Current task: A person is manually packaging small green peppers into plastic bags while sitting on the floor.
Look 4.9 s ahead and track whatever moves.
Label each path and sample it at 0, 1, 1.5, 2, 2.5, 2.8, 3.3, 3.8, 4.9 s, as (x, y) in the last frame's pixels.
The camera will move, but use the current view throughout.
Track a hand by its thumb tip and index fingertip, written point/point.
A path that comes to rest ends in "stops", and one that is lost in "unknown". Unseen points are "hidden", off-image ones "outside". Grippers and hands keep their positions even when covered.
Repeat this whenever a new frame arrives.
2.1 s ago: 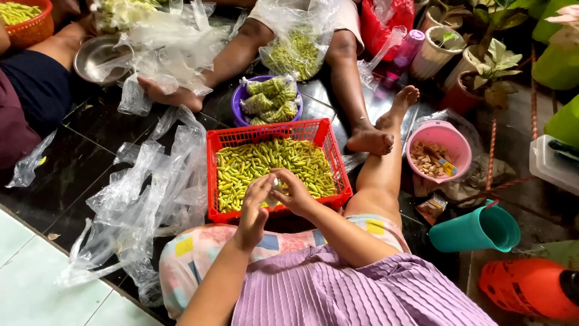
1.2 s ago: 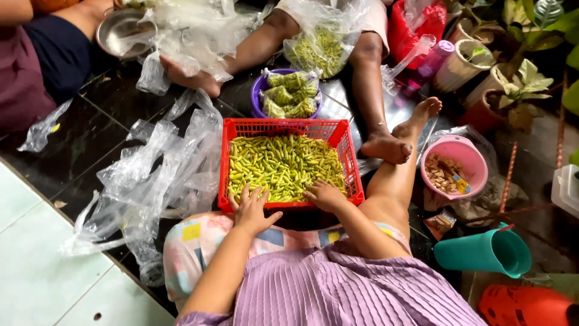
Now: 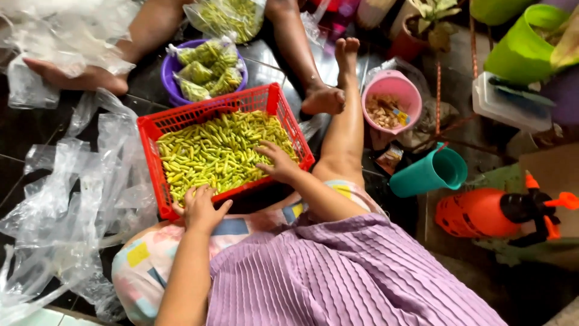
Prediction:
small clear plastic bag: hidden hidden hidden hidden hidden (99, 180) (83, 165) (200, 163) (212, 147)
left hand: (234, 203)/(217, 189) (243, 205)/(226, 182) (226, 188)/(214, 175) (156, 187)/(120, 188) (130, 193)/(111, 198) (108, 194)/(91, 189) (106, 188)/(102, 182) (184, 167)/(187, 165) (213, 171)/(215, 173)
right hand: (255, 167)/(253, 147) (317, 169)/(322, 164) (316, 150)/(318, 147) (238, 188)/(228, 153) (241, 190)/(229, 165) (242, 186)/(234, 166) (241, 176)/(231, 158) (244, 170)/(227, 139) (235, 169)/(239, 169)

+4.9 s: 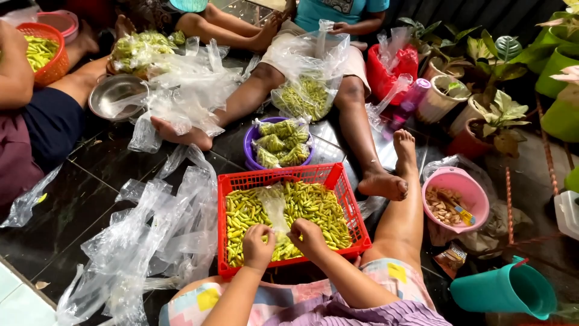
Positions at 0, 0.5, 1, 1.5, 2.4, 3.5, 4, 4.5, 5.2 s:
small clear plastic bag: (273, 208) (275, 205) (267, 211) (275, 202) (268, 210) (264, 218) (255, 220) (260, 219) (270, 213)
left hand: (269, 231)/(271, 233) (277, 231)/(277, 234) (284, 239)/(270, 242) (277, 235)/(274, 232) (272, 230)/(270, 229) (260, 226)/(258, 232) (259, 225)/(253, 222) (235, 219)/(235, 224) (233, 218)/(237, 219)
right hand: (289, 234)/(294, 234) (290, 229)/(290, 220) (287, 228)/(288, 221) (285, 228)/(284, 220) (283, 224)/(284, 226) (274, 245)/(261, 240) (276, 243)/(267, 230) (295, 233)/(280, 207) (313, 218)/(295, 204)

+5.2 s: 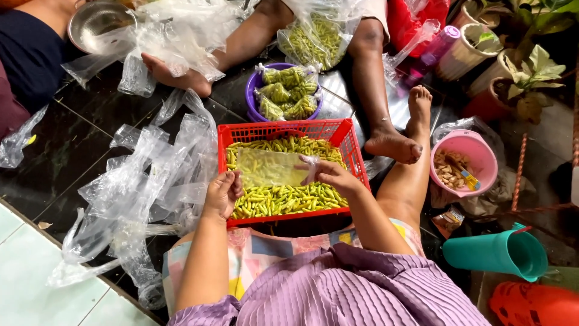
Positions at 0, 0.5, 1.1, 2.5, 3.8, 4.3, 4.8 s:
small clear plastic bag: (272, 168) (274, 176) (248, 181) (250, 182) (250, 181) (279, 166) (281, 170)
handful of green peppers: hidden hidden hidden hidden (295, 158) (312, 144) (299, 143)
left hand: (234, 171)/(238, 173) (296, 196)/(272, 161) (264, 180)/(232, 165) (267, 183)/(237, 167) (267, 182)/(238, 165) (296, 172)/(270, 149) (295, 176)/(271, 152)
right hand: (319, 176)/(300, 160) (289, 192)/(279, 169) (283, 164)/(298, 135) (285, 168)/(290, 148) (288, 162)/(291, 151) (319, 133)/(311, 128) (307, 132)/(299, 124)

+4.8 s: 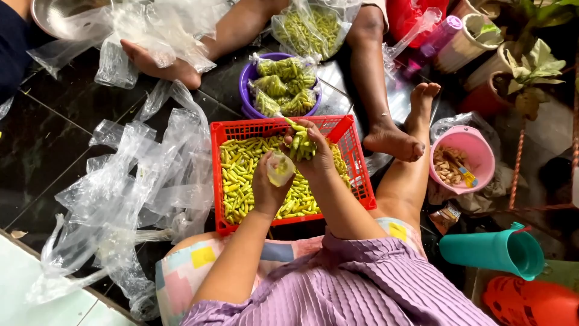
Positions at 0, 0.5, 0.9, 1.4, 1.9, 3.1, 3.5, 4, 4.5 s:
small clear plastic bag: (280, 169) (281, 172) (278, 169) (275, 170) (266, 168) (270, 170) stops
handful of green peppers: (301, 141) (297, 150) (291, 152) hidden hidden hidden hidden hidden hidden
handful of green peppers: hidden hidden hidden hidden hidden hidden hidden (293, 147) (307, 147)
left hand: (295, 175)/(270, 150) (296, 175)/(271, 152) (294, 177)/(269, 152) (288, 174)/(268, 151) (283, 171)/(256, 150) (289, 181)/(259, 149) (290, 181)/(261, 149) (289, 178)/(267, 156) (289, 177)/(269, 157)
right hand: (310, 130)/(300, 121) (309, 133)/(301, 132) (301, 136)/(296, 133) (308, 147)/(283, 140) (329, 127)/(298, 124) (280, 175)/(276, 145) (283, 173)/(282, 152) (284, 164)/(286, 153) (309, 134)/(308, 128)

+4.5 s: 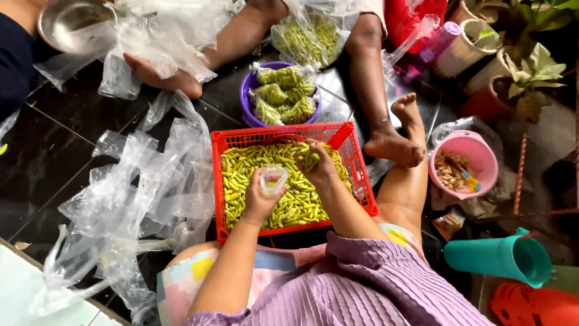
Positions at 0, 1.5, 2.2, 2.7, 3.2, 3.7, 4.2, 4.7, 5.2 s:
handful of green peppers: (308, 158) (290, 162) (280, 175) hidden hidden hidden hidden hidden hidden
handful of green peppers: hidden hidden hidden hidden hidden hidden (305, 182) (304, 160) (287, 174)
left hand: (290, 189)/(269, 169) (293, 193)/(272, 169) (291, 191)/(269, 169) (291, 189)/(270, 170) (266, 186)/(264, 176) (275, 198)/(270, 178) (270, 199)/(270, 174) (265, 189)/(268, 175) (265, 190)/(268, 173)
right hand: (309, 145)/(308, 139) (303, 152)/(291, 143) (285, 158)/(275, 159) (287, 178)/(288, 162) (288, 198)/(294, 180) (294, 193)/(295, 181) (298, 186)/(299, 176) (308, 149)/(301, 146) (288, 159)/(280, 158)

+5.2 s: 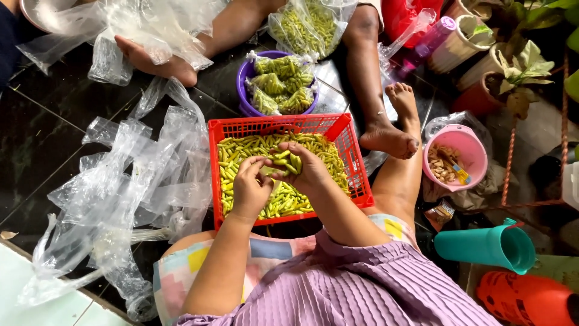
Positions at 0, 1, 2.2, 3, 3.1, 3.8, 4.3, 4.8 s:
small clear plastic bag: (270, 174) (272, 172) (271, 187) (275, 181) (276, 179) (273, 188) stops
left hand: (264, 178)/(267, 161) (264, 178)/(265, 159) (272, 169)/(270, 163) (262, 164)/(257, 165) (262, 160)/(258, 162) (246, 170)/(249, 169) (276, 195)/(264, 189) (256, 177)/(248, 178)
right hand: (289, 146)/(281, 145) (311, 146)/(292, 142) (270, 171)/(268, 148) (287, 155)/(287, 151) (288, 152)/(288, 148) (290, 189)/(286, 185) (286, 184)/(291, 181) (286, 188)/(291, 183)

